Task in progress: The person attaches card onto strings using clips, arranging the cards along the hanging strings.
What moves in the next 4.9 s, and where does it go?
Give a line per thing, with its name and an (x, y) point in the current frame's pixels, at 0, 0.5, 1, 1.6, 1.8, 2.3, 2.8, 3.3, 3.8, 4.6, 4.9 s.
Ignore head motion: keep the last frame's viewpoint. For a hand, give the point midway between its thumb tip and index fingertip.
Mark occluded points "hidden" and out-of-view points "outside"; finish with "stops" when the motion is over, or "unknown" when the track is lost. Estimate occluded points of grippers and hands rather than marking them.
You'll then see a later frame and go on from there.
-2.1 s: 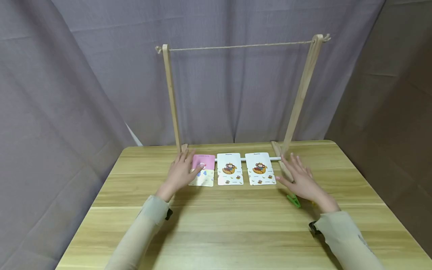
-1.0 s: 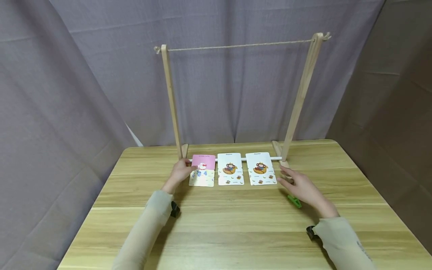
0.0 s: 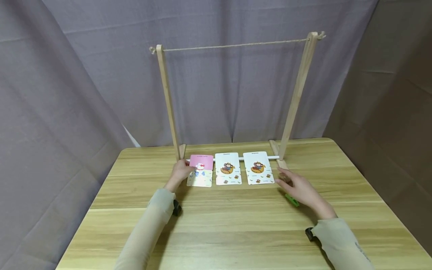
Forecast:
left hand: (202, 168) (201, 167) (200, 163) stops
right hand: (284, 173) (285, 173) (285, 173) (288, 176) (292, 178) (293, 183) (291, 187) (294, 189) (294, 192) (291, 194) (292, 196)

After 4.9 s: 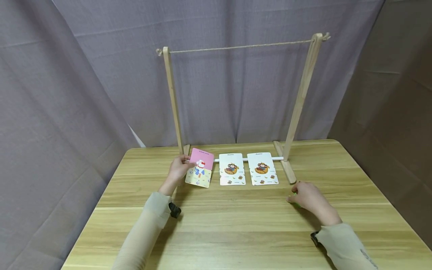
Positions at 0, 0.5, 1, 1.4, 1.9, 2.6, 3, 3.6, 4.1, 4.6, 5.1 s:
pink and yellow cartoon card: (200, 167) (200, 168) (201, 168) (200, 168) (200, 168) (200, 169) (200, 168) (200, 166) (200, 159) (200, 153) (200, 144)
green clothespin: (297, 202) (297, 202) (297, 202) (295, 197) (293, 186) (292, 174) (291, 166) (291, 159) stops
left hand: (202, 162) (202, 163) (202, 163) (202, 163) (202, 163) (202, 164) (202, 163) (202, 160) (202, 154) (202, 148) (201, 139)
right hand: (297, 196) (298, 194) (297, 192) (295, 189) (294, 180) (294, 168) (296, 162) (297, 154) stops

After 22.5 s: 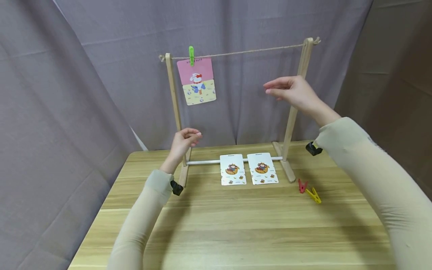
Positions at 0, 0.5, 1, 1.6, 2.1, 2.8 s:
left hand: (208, 133) (213, 141) (214, 147) (218, 154) (221, 155) (225, 162)
right hand: (272, 90) (277, 106) (282, 117) (288, 128) (301, 135) (311, 145)

